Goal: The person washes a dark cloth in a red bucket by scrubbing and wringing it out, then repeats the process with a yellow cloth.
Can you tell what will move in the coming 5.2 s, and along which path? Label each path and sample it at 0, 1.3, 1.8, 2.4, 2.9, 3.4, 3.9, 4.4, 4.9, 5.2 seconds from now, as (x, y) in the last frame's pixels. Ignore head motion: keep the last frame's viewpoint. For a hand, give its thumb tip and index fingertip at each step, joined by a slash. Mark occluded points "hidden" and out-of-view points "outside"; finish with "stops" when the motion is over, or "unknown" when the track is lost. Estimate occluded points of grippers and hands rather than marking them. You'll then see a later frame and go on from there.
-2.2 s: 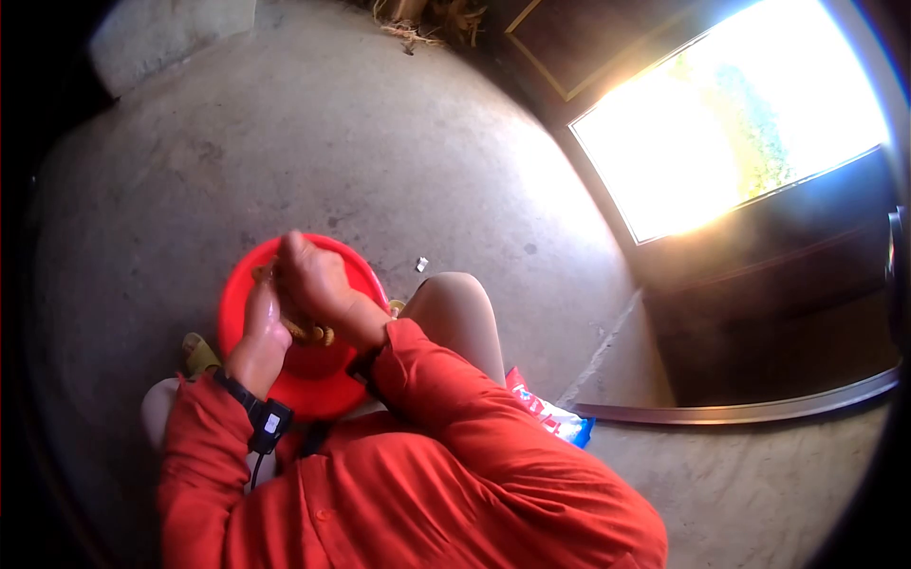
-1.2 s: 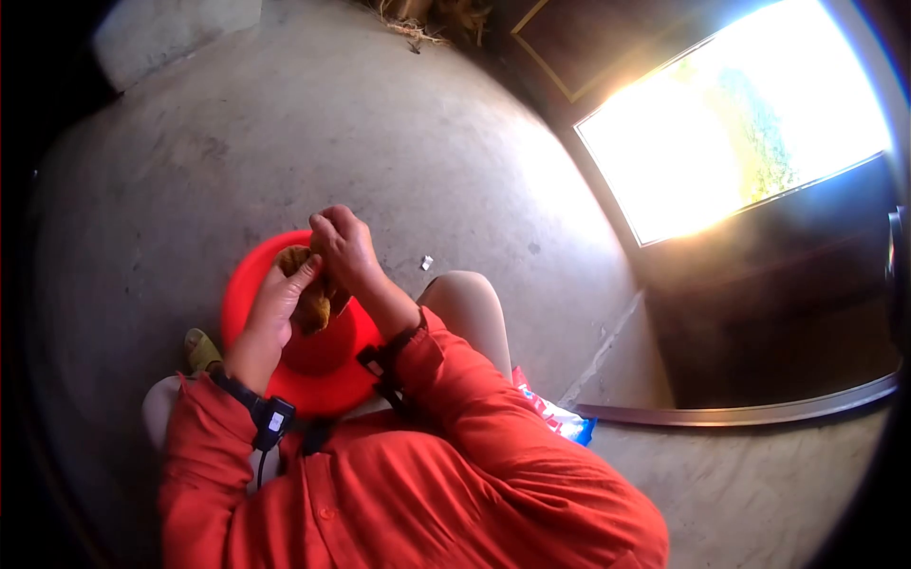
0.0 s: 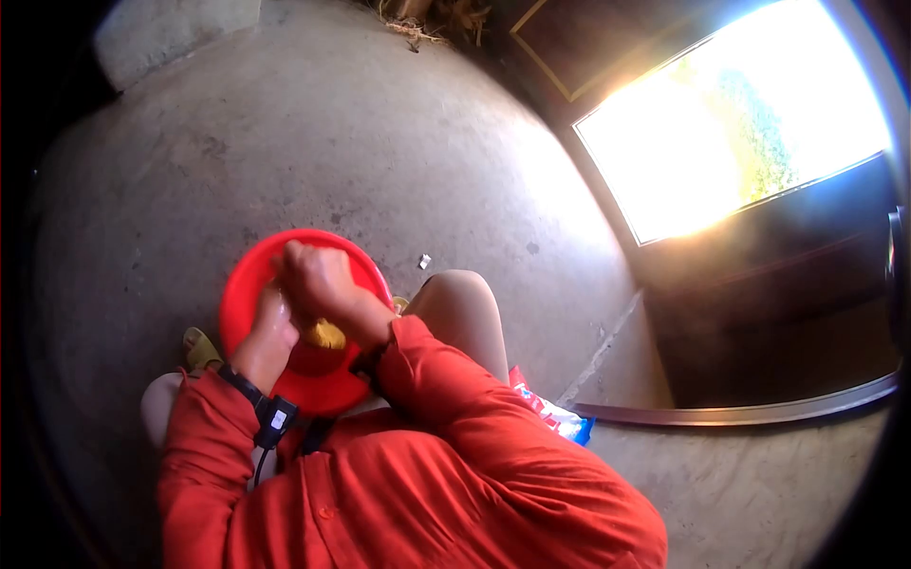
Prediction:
yellow cloth: (319, 330) (280, 268) (311, 311) (308, 305) (285, 278) (284, 279) (279, 268) (313, 268) (288, 296) (275, 273)
left hand: (283, 260)/(300, 261) (248, 224)/(271, 227) (280, 256)/(304, 253) (291, 245)/(304, 241) (269, 232)/(279, 230) (253, 240)/(277, 240) (266, 262)/(283, 258) (316, 273)/(314, 252) (265, 231)/(275, 236) (218, 230)/(248, 231)
right hand: (279, 264)/(297, 266) (311, 248)/(312, 237) (292, 258)/(303, 258) (298, 230)/(305, 243) (303, 245)/(293, 248) (286, 255)/(291, 238) (285, 273)/(285, 268) (317, 217)/(318, 222) (303, 271)/(294, 271) (302, 268)/(299, 255)

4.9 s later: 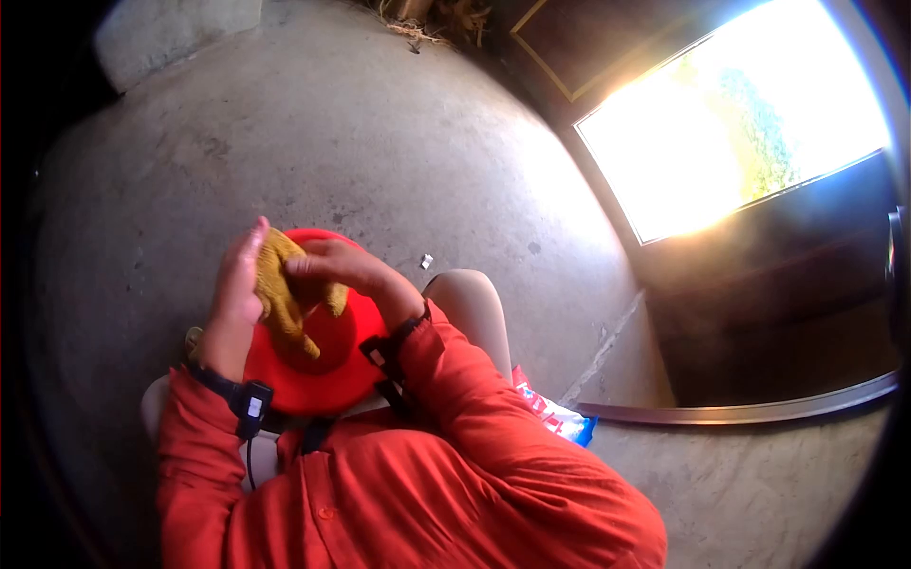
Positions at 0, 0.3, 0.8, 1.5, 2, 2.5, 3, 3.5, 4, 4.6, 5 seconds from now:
yellow cloth: (282, 287) (269, 265) (302, 315) (303, 303) (306, 289) (283, 264) (299, 312) (304, 303) (292, 271) (315, 313) (306, 298)
left hand: (260, 222)/(270, 227) (214, 222)/(244, 224) (267, 253)/(294, 251) (282, 255)/(300, 256) (303, 251)/(313, 250) (243, 230)/(269, 239) (268, 247)/(293, 245) (284, 232)/(306, 232) (277, 222)/(300, 225) (274, 252)/(293, 246) (283, 249)/(304, 244)
right hand: (297, 262)/(289, 263) (296, 259)/(293, 246) (275, 262)/(289, 258) (286, 245)/(300, 253) (310, 209)/(300, 232) (296, 229)/(305, 225) (267, 262)/(278, 255) (292, 219)/(305, 230) (318, 274)/(313, 261) (277, 267)/(286, 257) (286, 242)/(300, 242)

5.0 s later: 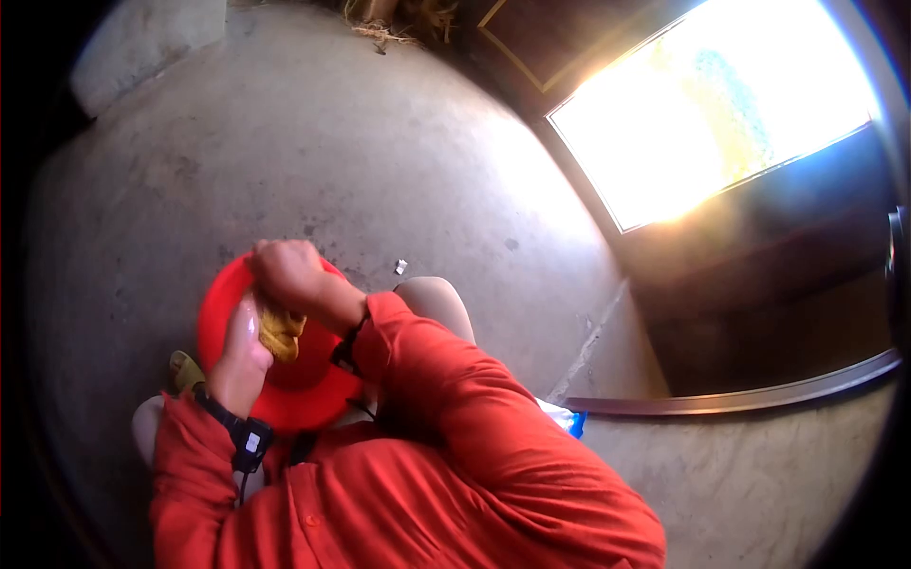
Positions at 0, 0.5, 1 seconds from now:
yellow cloth: (279, 327) (264, 290) (244, 311)
left hand: (251, 279)/(272, 271) (280, 294)/(267, 264) (213, 259)/(226, 257)
right hand: (253, 274)/(267, 272) (248, 260)/(265, 280) (261, 303)/(260, 299)

